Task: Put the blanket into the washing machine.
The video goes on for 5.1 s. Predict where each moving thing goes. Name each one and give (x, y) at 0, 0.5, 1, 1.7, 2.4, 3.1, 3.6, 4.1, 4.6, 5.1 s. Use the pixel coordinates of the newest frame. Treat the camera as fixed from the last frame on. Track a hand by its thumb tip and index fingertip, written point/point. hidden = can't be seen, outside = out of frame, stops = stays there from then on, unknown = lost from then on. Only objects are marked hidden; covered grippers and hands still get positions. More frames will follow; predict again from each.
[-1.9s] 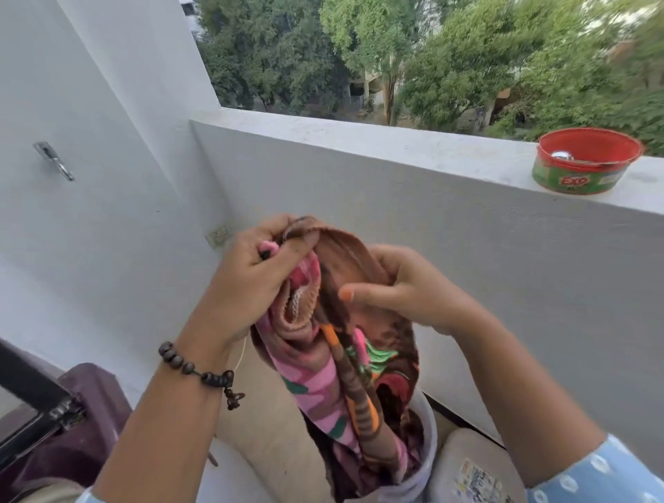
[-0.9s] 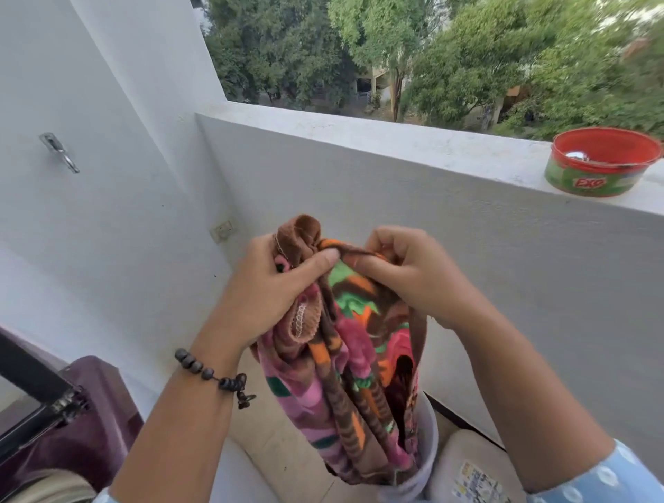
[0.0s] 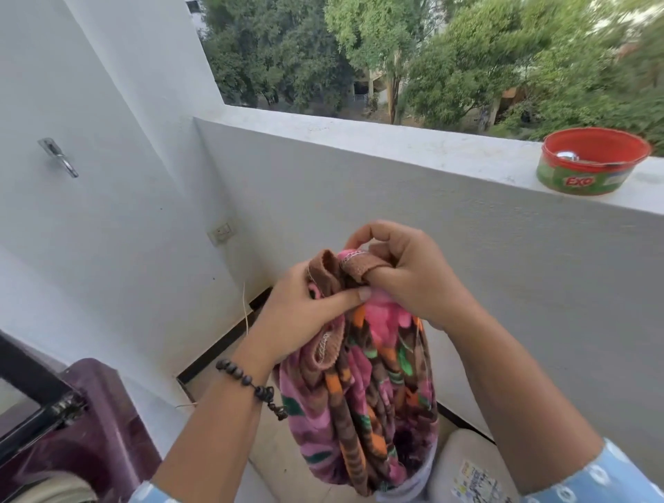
pink and brown patterned blanket: (358, 373) (302, 325) (349, 364) (311, 340) (339, 353) (295, 264) outside (3, 271) (213, 385) (198, 367)
left hand: (379, 294)/(366, 271) (251, 176)/(255, 190) (353, 292)/(345, 250) (273, 232)/(274, 236) (310, 257)/(298, 246) (299, 147)/(275, 104) unknown
right hand: (349, 261)/(348, 262) (398, 321)/(397, 328) (340, 260)/(324, 255) (416, 296)/(402, 297) (409, 290)/(403, 284) (310, 140)/(282, 95) unknown

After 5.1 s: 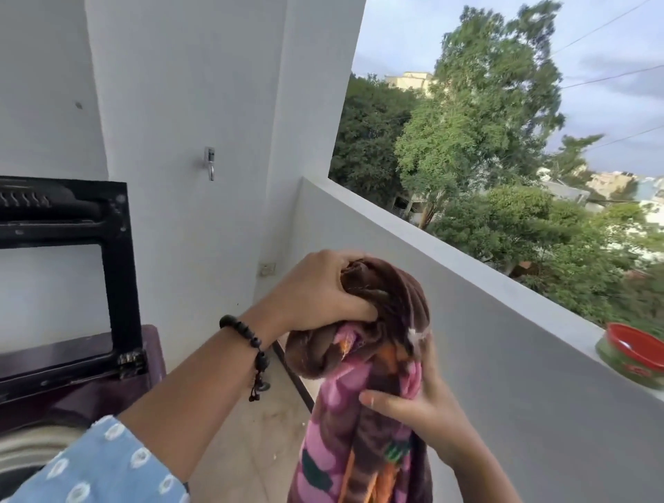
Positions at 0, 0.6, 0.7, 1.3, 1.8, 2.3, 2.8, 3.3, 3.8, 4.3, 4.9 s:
pink and brown patterned blanket: (363, 373) (360, 365) (350, 368) (376, 376) (385, 411) (353, 375) (360, 351) (351, 320) (383, 347) (367, 424) (355, 351)
left hand: (378, 317)/(393, 280) (355, 297)/(340, 290) (333, 281)/(340, 284) (379, 359)/(368, 336) (384, 428)/(382, 287) (354, 328)/(346, 274) (317, 289)/(308, 255) (320, 253)/(305, 248) (352, 347)/(338, 318) (388, 423)/(388, 291) (327, 294)/(315, 242)
right hand: (359, 402)/(393, 314) (371, 366)/(386, 311) (364, 389)/(389, 312) (385, 363)/(406, 323) (378, 394)/(370, 324) (373, 436)/(371, 371) (420, 353)/(427, 314) (381, 408)/(391, 329) (391, 370)/(420, 329) (384, 398)/(368, 325) (418, 421)/(412, 337)

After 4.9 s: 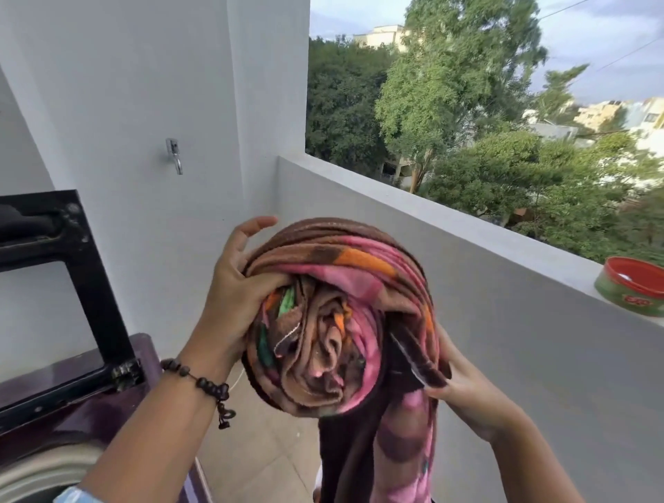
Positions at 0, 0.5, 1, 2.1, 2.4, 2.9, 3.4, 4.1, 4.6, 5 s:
pink and brown patterned blanket: (342, 332) (358, 325) (356, 345) (357, 310) (375, 310) (388, 348) (374, 339) (391, 358) (449, 350) (468, 362)
left hand: (302, 276)/(282, 222) (327, 310)/(281, 259) (372, 378)/(346, 227) (313, 292)/(280, 269) (329, 335)/(291, 276) (379, 363)/(370, 265) (336, 314)/(314, 264) (357, 356)/(310, 306) (441, 425)/(355, 285) (458, 379)/(386, 308)
right hand: (416, 395)/(405, 306) (382, 332)/(401, 288) (360, 336)/(362, 268) (388, 343)/(407, 292) (410, 318)/(440, 263) (379, 343)/(381, 273) (424, 361)/(446, 263) (433, 348)/(454, 282) (441, 346)/(451, 280) (458, 377)/(451, 267)

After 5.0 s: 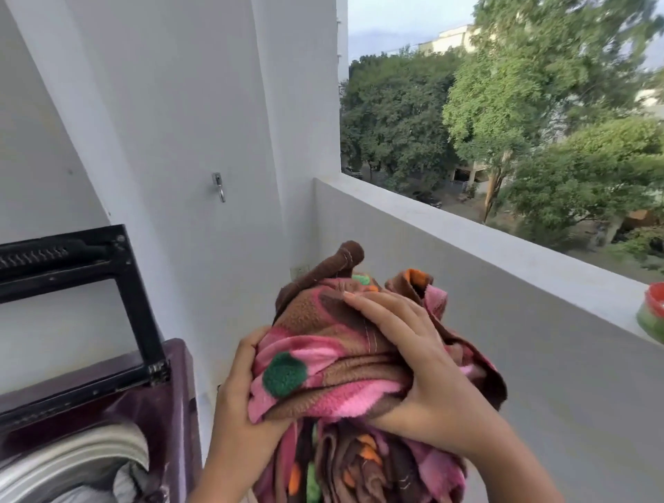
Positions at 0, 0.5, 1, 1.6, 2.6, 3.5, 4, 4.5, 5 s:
pink and brown patterned blanket: (353, 389) (206, 447) outside outside outside outside outside outside outside
left hand: (332, 404)/(294, 331) (198, 450)/(137, 395) outside outside outside outside outside outside/(7, 487) (105, 375)/(77, 326)
right hand: (341, 403)/(342, 296) outside/(282, 361) (67, 480)/(94, 373) outside outside outside outside outside/(23, 494) (128, 382)/(151, 321)

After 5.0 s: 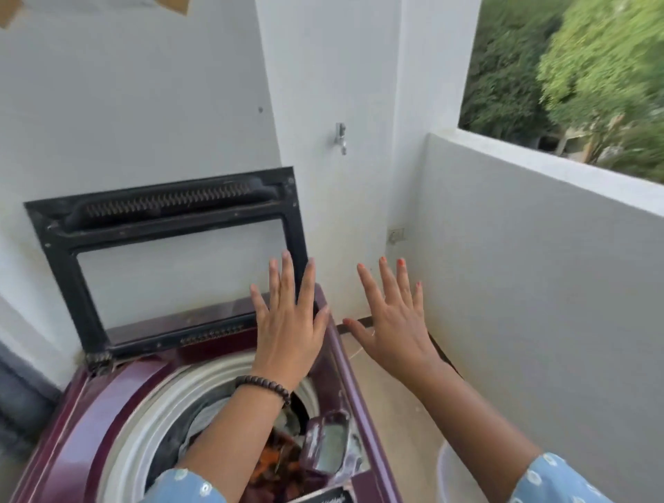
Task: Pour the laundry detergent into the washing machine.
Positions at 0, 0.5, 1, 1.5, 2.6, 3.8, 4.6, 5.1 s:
red and green detergent tub: hidden outside outside outside outside (424, 348) (257, 409) (238, 427)
metal spoon: hidden hidden outside outside outside outside (251, 414) (269, 428)
left hand: (328, 302)/(306, 255) (541, 248)/(534, 185) outside outside outside (407, 331)/(419, 338) (228, 393)/(249, 397) (213, 406)/(232, 408)
right hand: (345, 311)/(363, 258) (546, 262)/(592, 200) outside outside outside (452, 381)/(461, 371) (285, 432)/(266, 415) (295, 440)/(272, 427)

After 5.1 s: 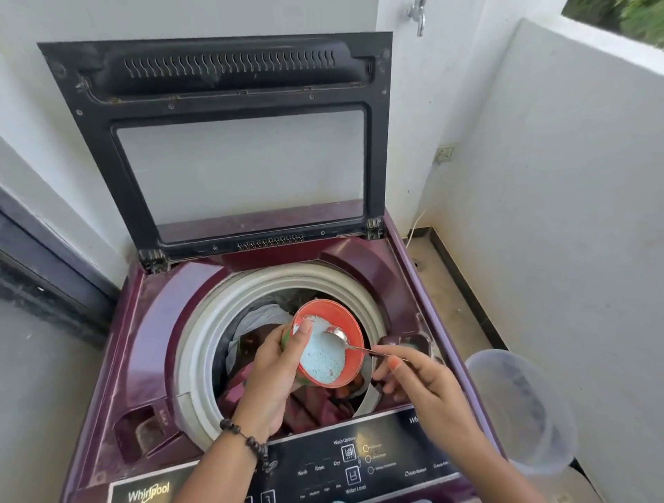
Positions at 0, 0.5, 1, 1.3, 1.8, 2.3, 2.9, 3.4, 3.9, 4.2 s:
red and green detergent tub: (325, 343) (349, 360) (358, 369) (356, 368) (357, 370) stops
metal spoon: (356, 347) (378, 376) (385, 377) (387, 377) (399, 367) (405, 366) (446, 359) (447, 356) stops
left hand: (308, 323)/(317, 324) (327, 335)/(339, 340) (331, 343)/(349, 350) (330, 344)/(350, 347) (331, 345)/(349, 348) stops
right hand: (394, 363)/(372, 350) (415, 380)/(392, 377) (426, 381)/(402, 376) (429, 378)/(407, 378) (443, 371)/(420, 370) (452, 373)/(427, 370) (493, 367)/(468, 363) (492, 359)/(466, 355) stops

